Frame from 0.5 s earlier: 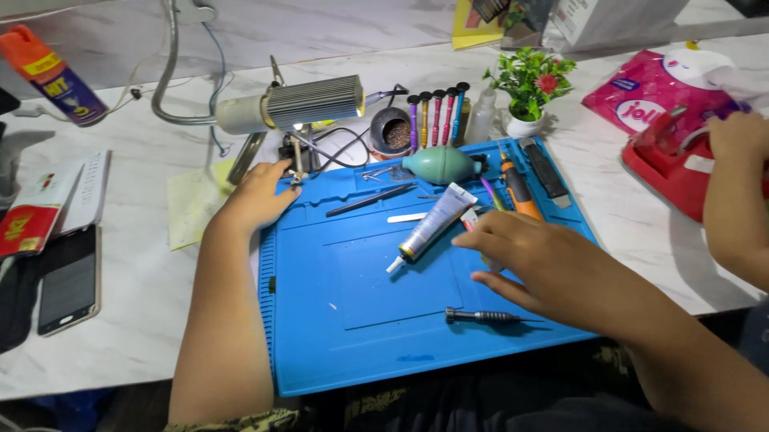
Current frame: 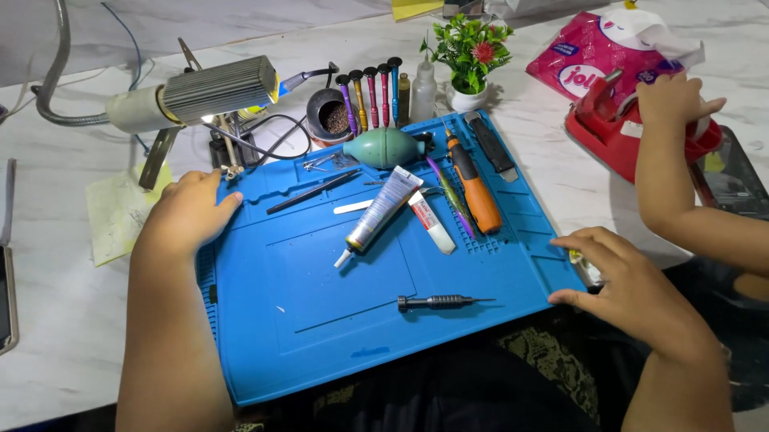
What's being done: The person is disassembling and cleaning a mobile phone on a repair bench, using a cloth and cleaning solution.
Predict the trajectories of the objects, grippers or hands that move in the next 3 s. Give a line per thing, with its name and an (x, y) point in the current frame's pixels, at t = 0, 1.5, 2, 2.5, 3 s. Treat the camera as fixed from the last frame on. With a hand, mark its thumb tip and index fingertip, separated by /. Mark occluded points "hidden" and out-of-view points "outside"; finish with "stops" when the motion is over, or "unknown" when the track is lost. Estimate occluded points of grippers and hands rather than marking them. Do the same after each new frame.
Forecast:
yellow paper slip: (120, 214) (147, 199) (162, 200) (172, 199) (47, 149)
small crumpled white and yellow wad: (588, 269) (521, 171) (522, 179) stops
left hand: (238, 191)/(216, 173) (159, 209)/(127, 190) (177, 216)/(126, 190) (133, 216)/(95, 169) (37, 184)/outside
right hand: (552, 300)/(546, 247) (500, 172)/(500, 166) (500, 181)/(501, 174) stops

